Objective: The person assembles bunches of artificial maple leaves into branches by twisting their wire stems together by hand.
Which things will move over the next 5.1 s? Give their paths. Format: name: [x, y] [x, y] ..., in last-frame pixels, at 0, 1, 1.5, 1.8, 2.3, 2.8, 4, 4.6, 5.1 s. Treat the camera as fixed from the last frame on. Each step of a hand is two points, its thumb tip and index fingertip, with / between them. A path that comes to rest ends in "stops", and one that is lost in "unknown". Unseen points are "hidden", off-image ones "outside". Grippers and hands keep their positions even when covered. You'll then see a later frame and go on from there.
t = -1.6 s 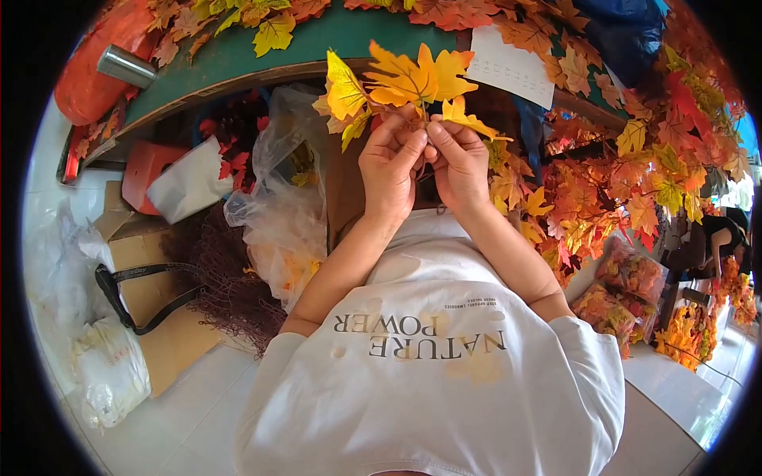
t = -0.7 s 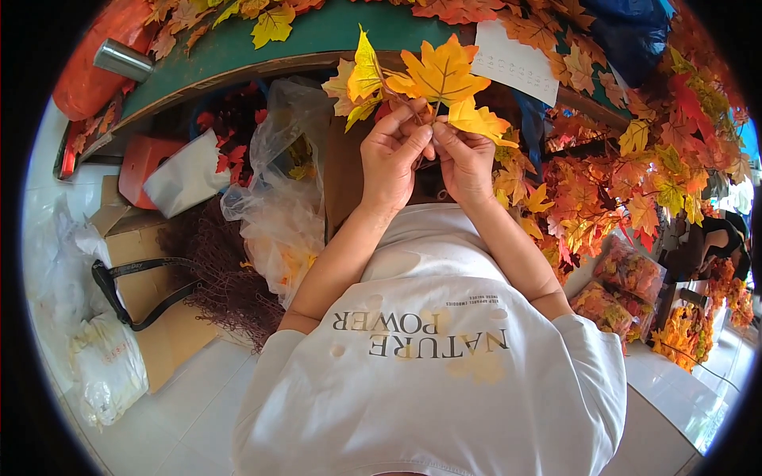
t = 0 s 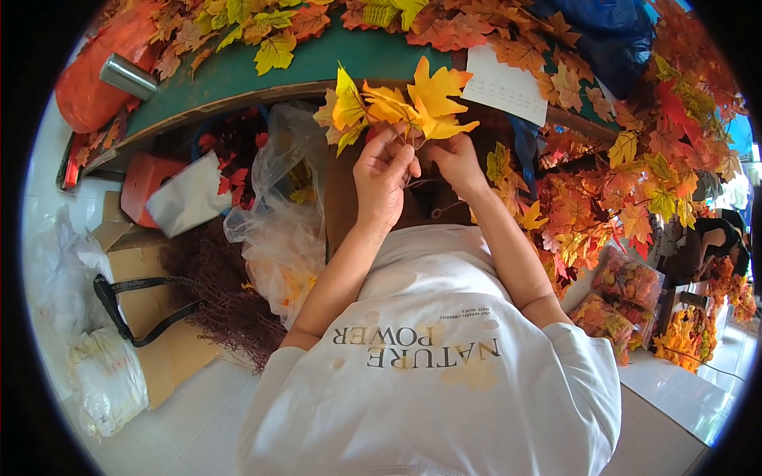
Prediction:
wire branch with yellow and orange maple leaves: [363, 115] [386, 137] [389, 119] [388, 121] [392, 125] [396, 122] [396, 121] [395, 127] [387, 120]
golden yellow maple leaf sprig: [438, 107] outside [279, 44] stops
red-orange maple leaf sprig: hidden hidden hidden hidden hidden hidden [460, 10] outside [434, 150]
stack of yellow-green maple leaves: [391, 10] [391, 10] [391, 10] [391, 10] [409, 9] [381, 5] outside outside hidden
left hand: [411, 147]/[405, 126] [392, 147]/[395, 138] [410, 156]/[396, 125] [394, 158]/[390, 143] [396, 151]/[400, 148] [404, 153]/[406, 143] [409, 152]/[411, 148] [408, 150]/[412, 153] [418, 153]/[416, 141]
right hand: [427, 148]/[416, 135] outside [500, 92]/[499, 90] [460, 21]/[463, 18] [467, 10]/[468, 8] [433, 1]/outside [467, 4]/[474, 3] outside [446, 152]/[443, 143]

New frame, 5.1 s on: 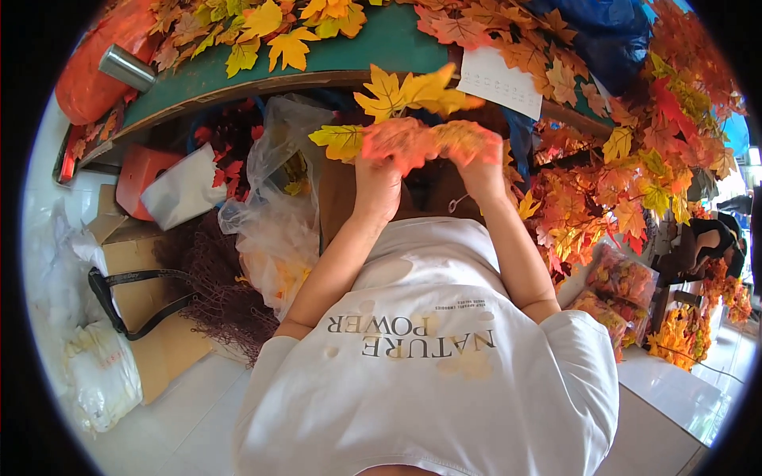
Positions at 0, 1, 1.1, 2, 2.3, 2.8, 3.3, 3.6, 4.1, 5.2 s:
wire branch with yellow and orange maple leaves: [383, 109] [394, 122] [394, 120] [389, 119] [386, 123] [367, 110] [376, 107] [408, 114] [417, 115] [338, 99]
red-orange maple leaf sprig: [429, 140] [449, 127] [448, 127] [447, 132] [445, 139] [403, 108] [410, 114] [441, 109] [441, 113] [333, 83]
multicolored maple leaf garland: hidden hidden hidden hidden hidden [500, 193] [500, 193] [500, 193] [487, 217] [464, 138]
left hand: [413, 142]/[411, 131] [428, 149]/[426, 143] [427, 150]/[425, 144] [426, 152]/[420, 144] [420, 150]/[415, 144] [385, 127]/[384, 127] [381, 119]/[381, 119] [418, 140]/[427, 136] [417, 137]/[429, 152] [320, 98]/[325, 106]
right hand: [441, 143]/[438, 134] [455, 145]/[449, 142] [454, 145]/[448, 143] [446, 151]/[442, 149] [434, 157]/[434, 152] [455, 164]/[458, 153] [449, 166]/[444, 155] [460, 164]/[447, 157] [438, 183]/[429, 157] [498, 149]/[491, 140]

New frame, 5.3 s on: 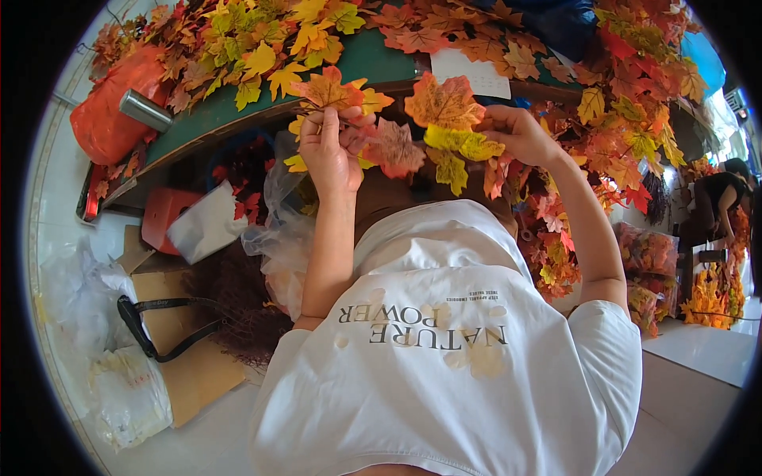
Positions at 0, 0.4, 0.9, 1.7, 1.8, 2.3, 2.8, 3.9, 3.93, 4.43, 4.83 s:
wire branch with yellow and orange maple leaves: [336, 105] [357, 108] [362, 105] [334, 110] [347, 106] [365, 109] [353, 118] [366, 137] stops
red-orange maple leaf sprig: [333, 95] [360, 96] [364, 94] [335, 90] [347, 91] [377, 94] [371, 97] [385, 114] [384, 113] [380, 117] [382, 120]
multicolored maple leaf garland: [450, 129] [464, 163] [467, 160] [569, 228] [575, 226] [562, 195] [562, 195] hidden hidden hidden hidden
left hand: [329, 111]/[334, 113] [355, 108]/[362, 113] [353, 110]/[359, 114] [321, 103]/[331, 101] [337, 103]/[346, 101] [357, 104]/[370, 105] [387, 120]/[392, 110] [387, 137]/[391, 129] [390, 137]/[394, 129] stops
right hand: [483, 133]/[475, 124] [486, 137]/[465, 105] [470, 114]/[465, 113] [636, 206]/[638, 203] [643, 206]/[646, 198] [409, 145]/[405, 126] [400, 148]/[389, 155] [409, 24]/[406, 9] [400, 25]/[396, 9] [316, 72]/[312, 54] outside

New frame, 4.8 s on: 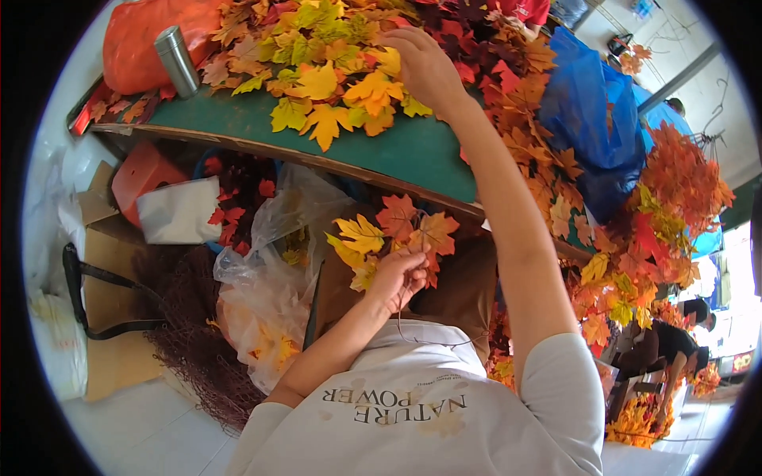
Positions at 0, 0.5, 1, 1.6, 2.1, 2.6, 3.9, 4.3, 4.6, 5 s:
wire branch with yellow and orange maple leaves: [393, 240] [384, 234] [388, 234] [388, 238] [386, 237] [384, 237] [414, 266] [415, 267] [419, 277] [426, 278]
red-orange maple leaf sprig: [417, 226] [411, 220] [414, 222] [413, 227] [409, 225] [405, 224] [439, 290] [433, 283] [432, 286] hidden
amber maple leaf sprig: [383, 62] [386, 92] [385, 45] [398, 43] [345, 86] [345, 86] hidden hidden hidden hidden
right hand: [406, 55]/[389, 42] [407, 68]/[399, 63] [422, 36]/[424, 31] [399, 27]/[403, 27] [411, 59]/[413, 47] [409, 74]/[391, 61] [417, 227]/[408, 218] [266, 193]/[262, 180] [261, 219]/[254, 208] [246, 208]/[243, 195]

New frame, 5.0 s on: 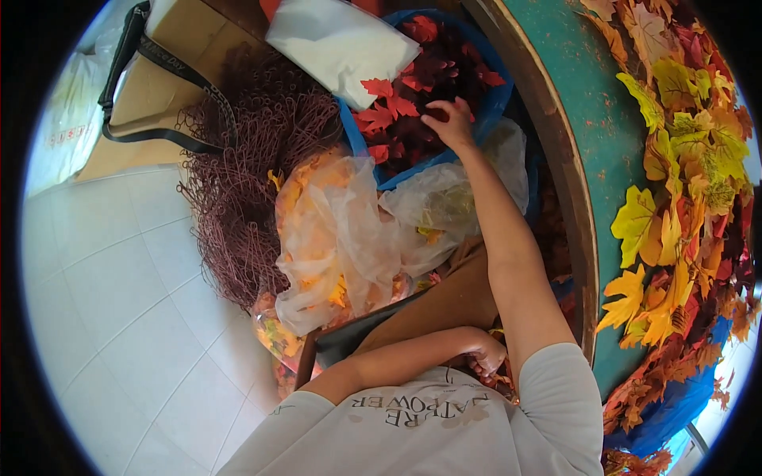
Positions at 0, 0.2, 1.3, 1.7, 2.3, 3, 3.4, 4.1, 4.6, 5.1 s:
wire branch with yellow and orange maple leaves: [500, 367] [499, 369] hidden hidden [526, 349] [513, 345] [525, 372] [541, 434] [538, 436] [534, 451]
red-orange maple leaf sprig: hidden hidden hidden hidden hidden [501, 366] [524, 387] [561, 433] [564, 435] [555, 457]
bunch of burgundy and red maple leaves: [419, 107] [419, 107] [425, 98] [450, 98] [406, 133] [670, 394] [666, 333] [641, 385] stops
red and burgundy maple leaf sprig: hidden hidden hidden hidden hidden hidden hidden [731, 312] [677, 442] [556, 456]
left hand: [482, 378]/[485, 380] [484, 379]/[487, 381] [487, 375]/[491, 377] [491, 372]/[493, 372] [511, 347]/[515, 347] [485, 359]/[489, 356] [497, 385]/[501, 381] [529, 440]/[539, 435] [534, 444]/[544, 440] [525, 467]/[537, 457]
right hand: [424, 117]/[433, 98] [411, 97]/[422, 80] [438, 110]/[440, 111] [471, 113]/[477, 111] [448, 180]/[457, 168] [683, 402]/[685, 399] [673, 349]/[676, 343] [707, 317]/[709, 313] [679, 440]/[681, 433] [546, 454]/[547, 450]

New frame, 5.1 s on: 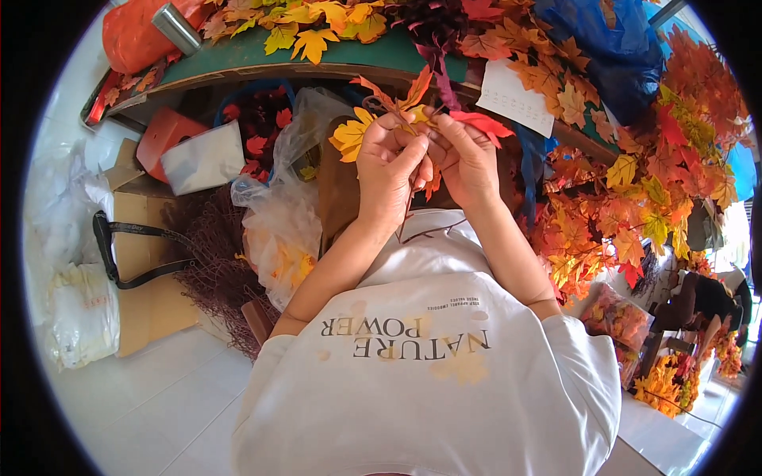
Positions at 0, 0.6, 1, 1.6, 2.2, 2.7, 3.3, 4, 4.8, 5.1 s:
wire branch with yellow and orange maple leaves: [387, 119] [396, 117] [399, 118] [399, 120] [400, 123] [402, 125] [410, 123] [422, 116] [423, 120] [405, 132]
red-orange maple leaf sprig: [399, 93] [408, 94] [410, 95] [410, 96] [413, 100] [418, 104] [425, 107] [445, 107] [451, 116] hidden
red and burgundy maple leaf sprig: [462, 107] [460, 117] [462, 120] [457, 123] [456, 127] [453, 134] [465, 140] [478, 139] [473, 142] [452, 117]
left hand: [424, 138]/[412, 120] [426, 142]/[417, 121] [427, 143]/[419, 123] [428, 145]/[419, 124] [426, 147]/[421, 128] [426, 147]/[423, 129] [430, 152]/[429, 137] [427, 150]/[432, 135] [429, 160]/[435, 141] [424, 157]/[426, 152]
right hand: [445, 117]/[438, 115] [444, 134]/[439, 129] [445, 134]/[436, 138] [443, 137]/[438, 149] [445, 138]/[440, 151] [442, 142]/[439, 155] [442, 150]/[438, 158] [439, 147]/[434, 147] [443, 156]/[440, 150] [430, 142]/[431, 149]

